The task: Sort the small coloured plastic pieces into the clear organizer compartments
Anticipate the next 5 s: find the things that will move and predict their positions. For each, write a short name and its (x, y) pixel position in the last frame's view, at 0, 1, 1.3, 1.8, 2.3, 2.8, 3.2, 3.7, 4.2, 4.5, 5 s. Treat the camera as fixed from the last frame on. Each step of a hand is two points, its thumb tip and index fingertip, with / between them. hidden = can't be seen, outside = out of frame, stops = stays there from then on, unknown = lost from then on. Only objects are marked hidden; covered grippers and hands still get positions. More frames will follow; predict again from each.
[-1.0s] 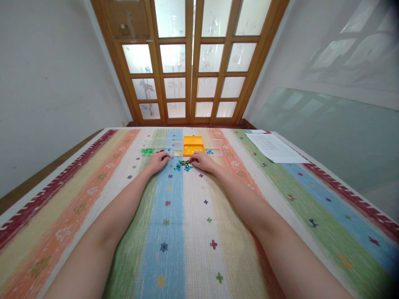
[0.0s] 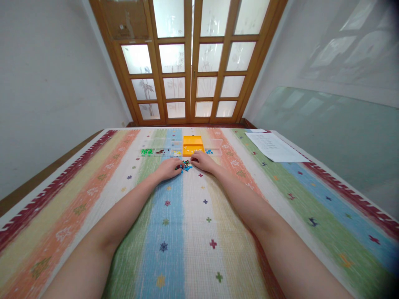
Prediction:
small dark plastic piece: hidden hidden hidden (181, 165) (167, 151) (159, 151) (161, 151) hidden hidden hidden hidden
small blue plastic piece: hidden hidden hidden hidden (186, 163) (186, 161) (187, 160) (210, 144) (215, 146) (216, 146) hidden
left hand: (181, 169)/(184, 169) (180, 170)/(183, 170) (180, 168)/(182, 169) (182, 167)/(182, 168) (167, 154)/(167, 153) (159, 152)/(160, 151) (159, 151)/(160, 148) (156, 152)/(158, 152) (156, 154)/(158, 153) (156, 154)/(158, 153) (163, 154)/(165, 153)
right hand: (192, 162)/(192, 163) (189, 170)/(192, 170) (187, 171)/(186, 171) (189, 172)/(187, 172) (189, 166)/(187, 166) (189, 163)/(187, 163) (190, 162)/(186, 162) (211, 144)/(209, 143) (216, 146)/(214, 145) (218, 146)/(215, 145) (200, 153)/(198, 154)

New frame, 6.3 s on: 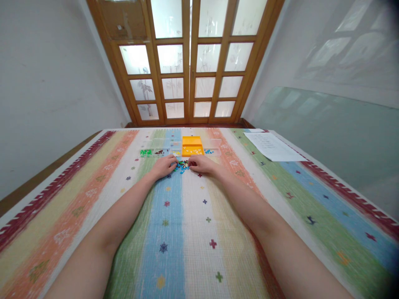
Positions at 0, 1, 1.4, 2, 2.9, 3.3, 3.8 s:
small green plastic piece: hidden (174, 166) (175, 168) (154, 151) (154, 150) hidden hidden
small blue plastic piece: (190, 164) (213, 147) (211, 146) hidden hidden hidden hidden
left hand: (176, 165)/(179, 165) (172, 167)/(174, 168) (174, 171)/(175, 170) (154, 152)/(154, 150) (154, 152)/(155, 149) (163, 156)/(165, 153) (167, 158)/(169, 156)
right hand: (191, 168)/(191, 168) (216, 146)/(214, 145) (213, 146)/(211, 145) (210, 148)/(208, 147) (189, 165)/(187, 166) (190, 166)/(188, 167) (195, 156)/(195, 156)

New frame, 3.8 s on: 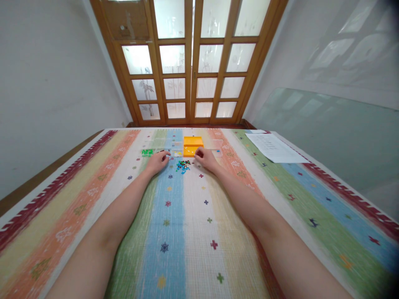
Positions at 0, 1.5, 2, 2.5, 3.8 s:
right hand: (197, 156)/(196, 156) (197, 158)/(196, 160) (194, 166)/(193, 168) (202, 151)/(201, 152) (190, 168)/(187, 168)

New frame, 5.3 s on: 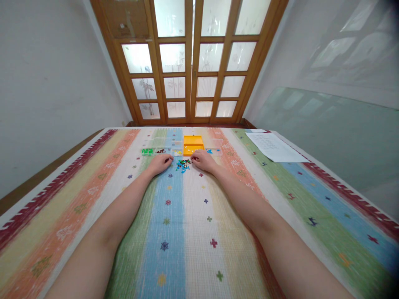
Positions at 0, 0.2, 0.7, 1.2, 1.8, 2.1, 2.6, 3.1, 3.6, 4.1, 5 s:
small green plastic piece: hidden hidden hidden hidden (181, 162) (174, 156) (155, 149) hidden hidden hidden hidden
left hand: (171, 161)/(174, 161) (172, 161)/(174, 161) (174, 162)/(176, 162) (183, 164)/(184, 164) (183, 164)/(184, 164) (174, 158)/(175, 157) (155, 150)/(155, 150) (164, 152)/(165, 153) (176, 165)/(179, 164) (177, 166)/(179, 164) (165, 154)/(166, 153)

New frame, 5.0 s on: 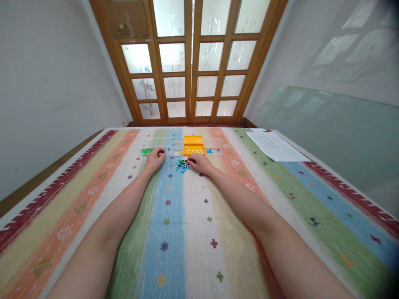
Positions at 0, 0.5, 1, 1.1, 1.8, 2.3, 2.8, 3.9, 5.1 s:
small green plastic piece: hidden hidden hidden hidden (176, 163) (170, 155) (148, 148) hidden hidden
small blue plastic piece: hidden hidden hidden hidden hidden hidden hidden (186, 164) (216, 145)
left hand: (165, 154)/(166, 153) (166, 156)/(167, 153) (176, 160)/(178, 159) (178, 161)/(180, 160) (176, 164)/(177, 164) (169, 157)/(170, 156) (148, 149)/(148, 146) (162, 153)/(164, 150) (170, 159)/(172, 159)
right hand: (188, 161)/(188, 163) (188, 161)/(188, 164) (188, 162)/(187, 163) (188, 162)/(187, 163) (188, 162)/(188, 163) (188, 161)/(188, 164) (188, 162)/(188, 164) (187, 165)/(185, 166) (218, 145)/(216, 144)

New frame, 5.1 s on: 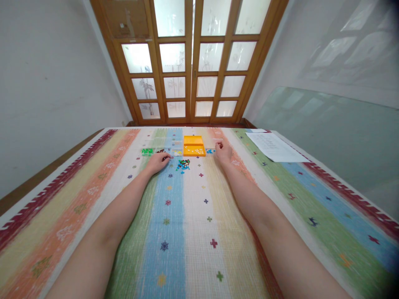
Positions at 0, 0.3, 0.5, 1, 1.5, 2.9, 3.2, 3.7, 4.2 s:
left hand: (170, 159)/(173, 159) (175, 167)/(175, 168) (177, 172)/(177, 170) (175, 164)/(175, 165) (159, 149)/(159, 149) (166, 156)/(168, 156) (174, 162)/(177, 163) (177, 163)/(182, 158) (177, 164)/(182, 162)
right hand: (218, 145)/(216, 145) (215, 146)/(213, 146) (213, 146)/(211, 147) (211, 147)/(209, 148) (210, 147)/(207, 149) (190, 168)/(192, 169) (191, 169)/(191, 170) (191, 166)/(190, 167) (215, 145)/(213, 146)

